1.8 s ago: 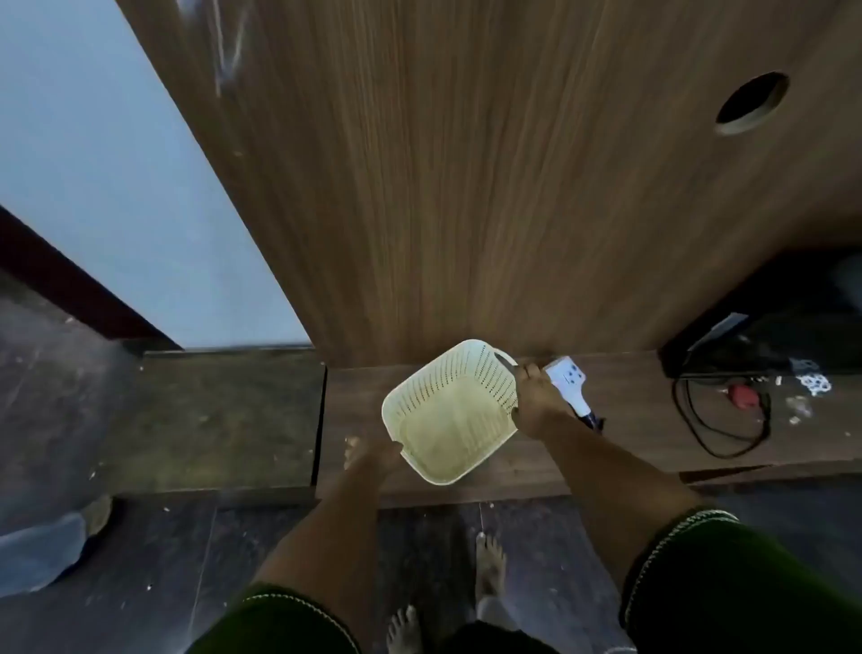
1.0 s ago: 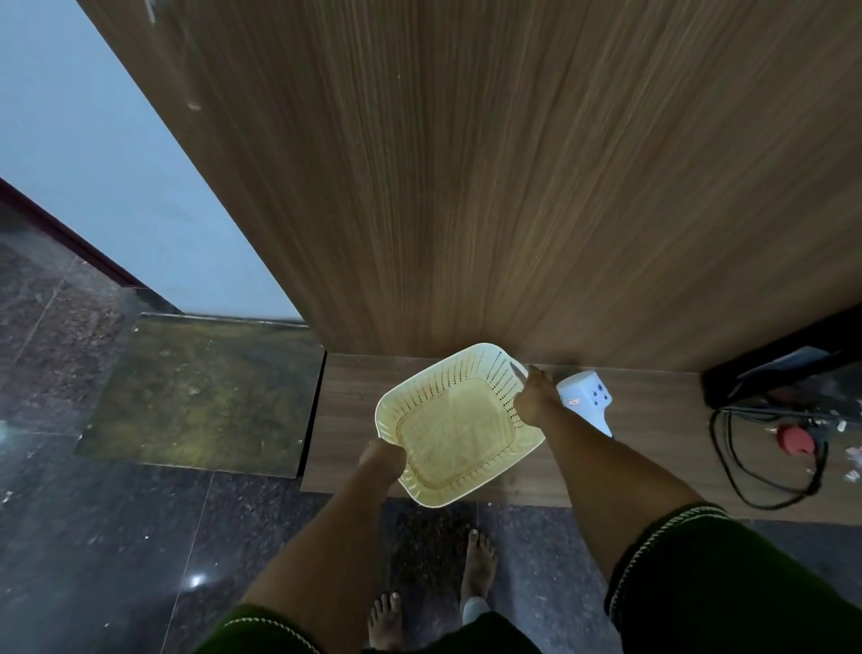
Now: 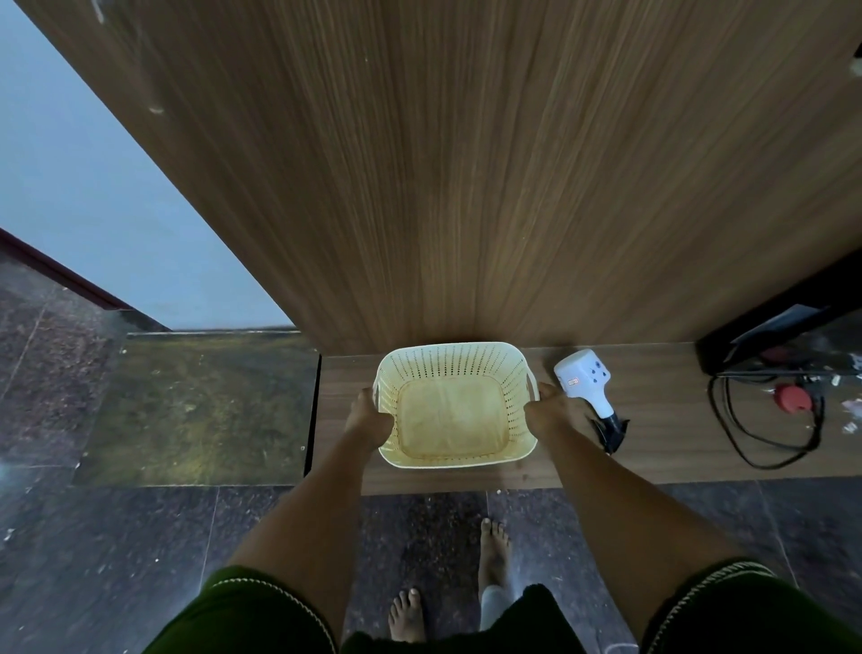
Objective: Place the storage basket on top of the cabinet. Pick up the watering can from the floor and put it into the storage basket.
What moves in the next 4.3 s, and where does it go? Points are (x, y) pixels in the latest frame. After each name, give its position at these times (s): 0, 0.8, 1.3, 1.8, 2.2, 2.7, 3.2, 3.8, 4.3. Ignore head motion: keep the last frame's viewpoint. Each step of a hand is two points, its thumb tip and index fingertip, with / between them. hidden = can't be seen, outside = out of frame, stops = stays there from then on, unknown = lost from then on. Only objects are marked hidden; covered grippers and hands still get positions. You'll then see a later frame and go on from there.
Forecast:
white spray bottle with black trigger: (589, 386) (589, 386) (595, 384) (595, 374) (577, 343) (465, 356) (424, 394) (414, 391) (413, 394)
left hand: (386, 423)/(378, 395) (515, 377)/(493, 342) (595, 384)/(572, 339) (600, 384)/(580, 351) (591, 346)/(544, 340) (466, 371)/(416, 367) (392, 390)/(393, 373) (390, 378)/(396, 368) (386, 385)/(396, 383)
right hand: (535, 413)/(531, 391) (628, 427)/(632, 428) (633, 431)/(632, 438) (634, 424)/(621, 425) (659, 384)/(658, 371) (531, 324)/(523, 293) (426, 370)/(417, 364) (416, 369)/(409, 367) (416, 380)/(412, 377)

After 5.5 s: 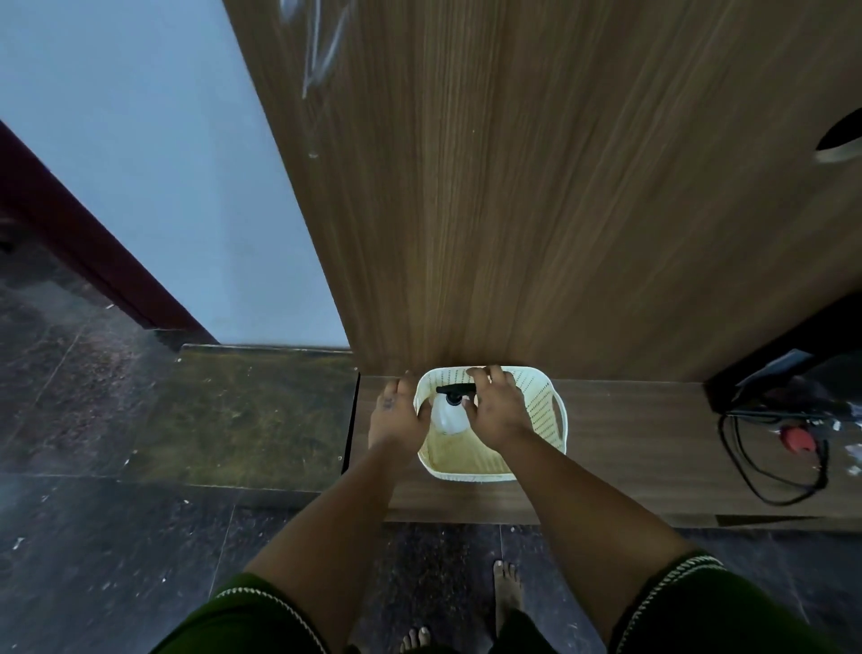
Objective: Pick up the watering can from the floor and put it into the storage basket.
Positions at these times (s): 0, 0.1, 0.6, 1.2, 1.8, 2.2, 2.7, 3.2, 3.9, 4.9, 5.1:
white spray bottle with black trigger: hidden hidden hidden outside outside outside outside outside outside (539, 438) (555, 412)
left hand: (427, 398)/(408, 372) (416, 403)/(394, 377) (312, 484)/(269, 473) outside outside outside outside outside outside (506, 434)/(502, 437) (505, 420)/(513, 429)
right hand: (466, 398)/(470, 372) (459, 401)/(463, 374) (371, 448)/(360, 416) outside outside outside outside outside (55, 642)/(119, 566) (590, 369)/(591, 383) (570, 371)/(574, 375)

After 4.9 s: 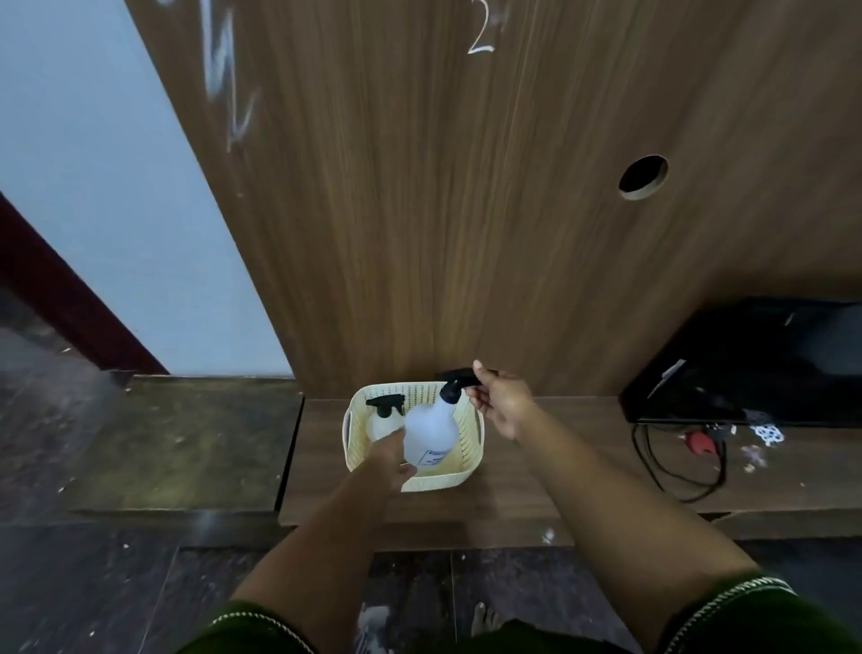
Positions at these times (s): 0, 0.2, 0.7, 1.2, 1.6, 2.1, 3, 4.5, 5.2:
white spray bottle with black trigger: (434, 426) (445, 409) (435, 416) (434, 425) stops
left hand: (412, 429)/(415, 436) (417, 420)/(423, 427) (400, 394)/(403, 386) (401, 385)/(407, 380) (401, 385)/(407, 380) (391, 386)/(390, 378) (315, 337)/(285, 324) unknown
right hand: (473, 365)/(475, 377) (467, 372)/(468, 375) (449, 388)/(440, 386) (448, 402)/(449, 395) (451, 405)/(447, 396) (451, 388)/(458, 382) (365, 323)/(374, 311) unknown

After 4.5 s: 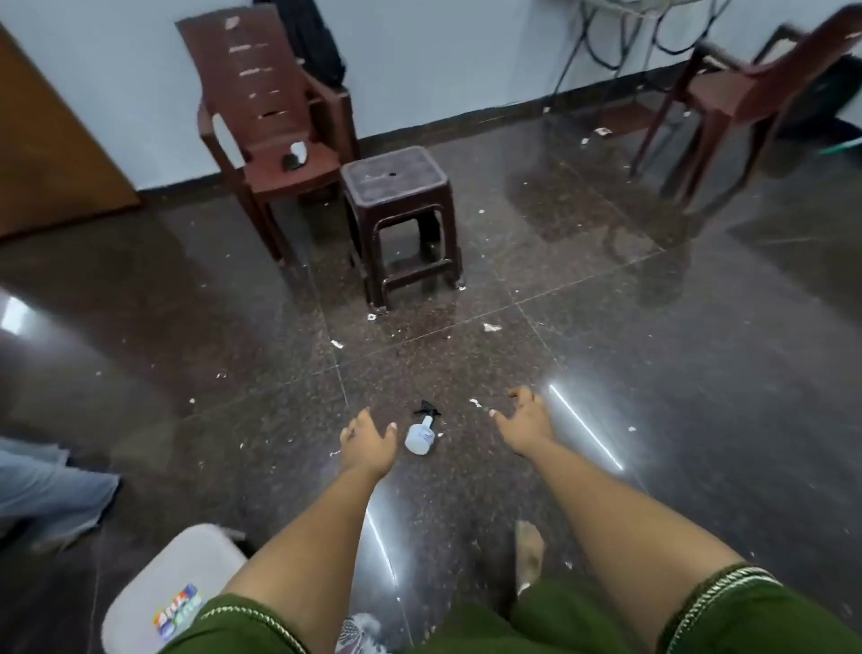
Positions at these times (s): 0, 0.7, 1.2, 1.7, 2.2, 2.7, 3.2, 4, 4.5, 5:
white spray bottle with black trigger: (422, 433) (422, 433) (421, 433) (397, 406) (414, 334) (529, 333) (764, 494) outside outside outside
left hand: (391, 423)/(364, 411) (404, 422)/(387, 430) (409, 431)/(413, 443) (391, 395)/(384, 412) (405, 322)/(377, 339) (527, 312)/(490, 316) (782, 488)/(746, 417) outside outside outside
right hand: (492, 411)/(509, 397) (438, 388)/(440, 382) (419, 409)/(430, 405) (418, 385)/(426, 385) (442, 304)/(447, 317) (579, 310)/(577, 321) outside unknown

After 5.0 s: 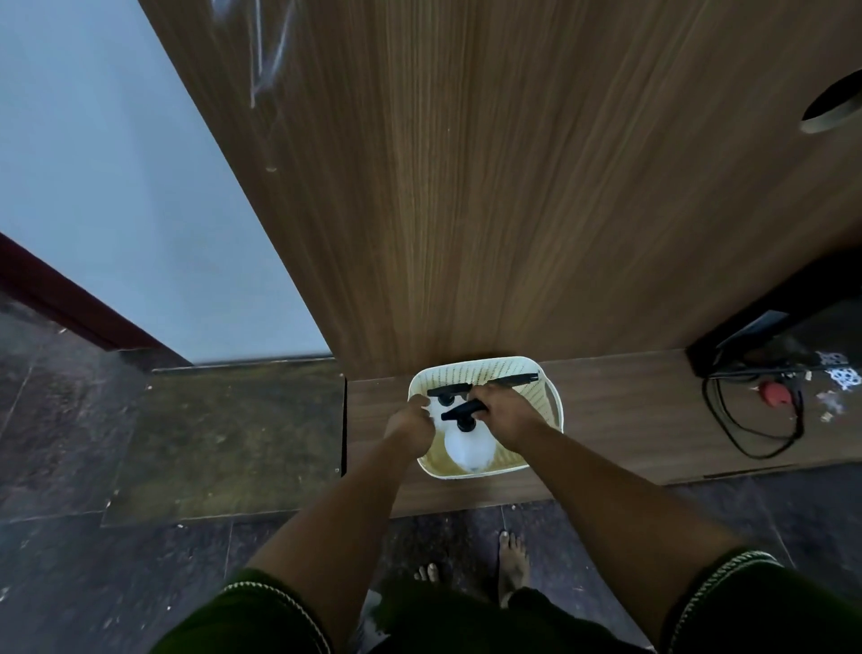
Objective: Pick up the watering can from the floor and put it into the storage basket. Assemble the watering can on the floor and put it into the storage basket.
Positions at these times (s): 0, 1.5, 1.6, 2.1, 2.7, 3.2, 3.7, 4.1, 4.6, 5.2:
white spray bottle with black trigger: (443, 406) (455, 398) (456, 396) (461, 398) (461, 398) hidden hidden hidden hidden hidden
white spray bottle body: hidden hidden hidden hidden outside outside outside outside outside (770, 632)
left hand: (425, 416)/(424, 404) (441, 383)/(436, 381) (444, 384)/(437, 378) (459, 383)/(447, 353) (614, 477)/(612, 438) outside/(748, 653) outside outside outside outside/(757, 649)
right hand: (477, 409)/(472, 400) (481, 447)/(467, 434) (485, 444)/(472, 428) (476, 426)/(484, 399) (678, 530)/(702, 523) outside outside outside outside outside

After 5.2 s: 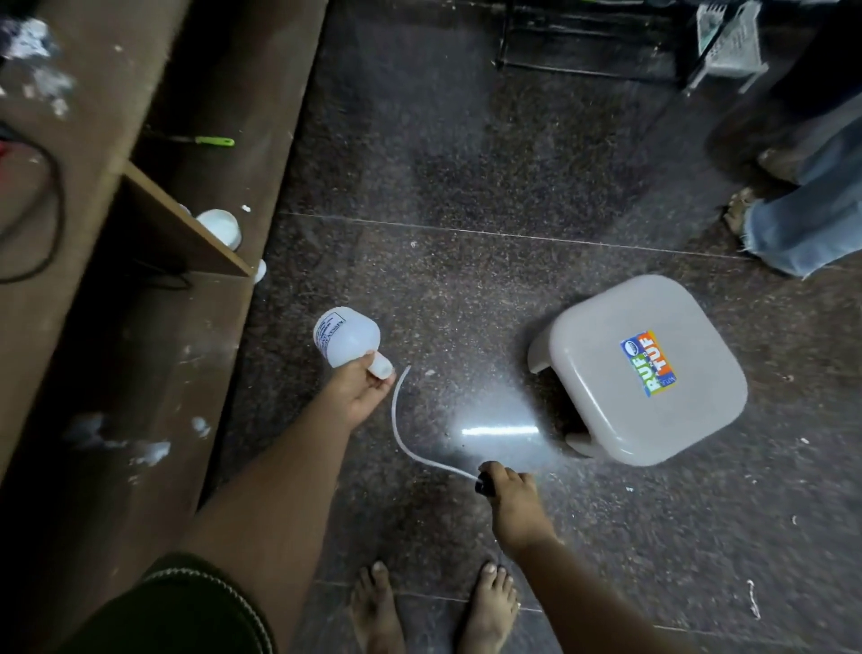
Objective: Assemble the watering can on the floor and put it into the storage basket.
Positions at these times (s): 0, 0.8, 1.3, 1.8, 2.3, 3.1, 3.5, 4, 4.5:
white spray bottle body: (349, 340) (339, 356) (324, 350) (340, 354) (354, 367) (362, 367) (353, 358) (338, 394) (338, 431)
black spray head with tube: (486, 481) (491, 486) (491, 473) (488, 466) (473, 452) (422, 410) (404, 425) (407, 419) (427, 359)
left hand: (376, 354)/(378, 355) (359, 387)/(360, 380) (348, 377)/(347, 369) (357, 383)/(358, 376) (382, 395)/(385, 390) (407, 396)/(427, 395) (382, 392)/(416, 395) (379, 399)/(414, 406) (285, 405)/(377, 416)
right hand: (503, 496)/(481, 470) (509, 493)/(479, 463) (512, 483)/(480, 455) (501, 474)/(479, 450) (472, 462)/(462, 451) (408, 412)/(414, 423) (397, 402)/(376, 425) (372, 441)/(388, 403) (389, 380)/(411, 396)

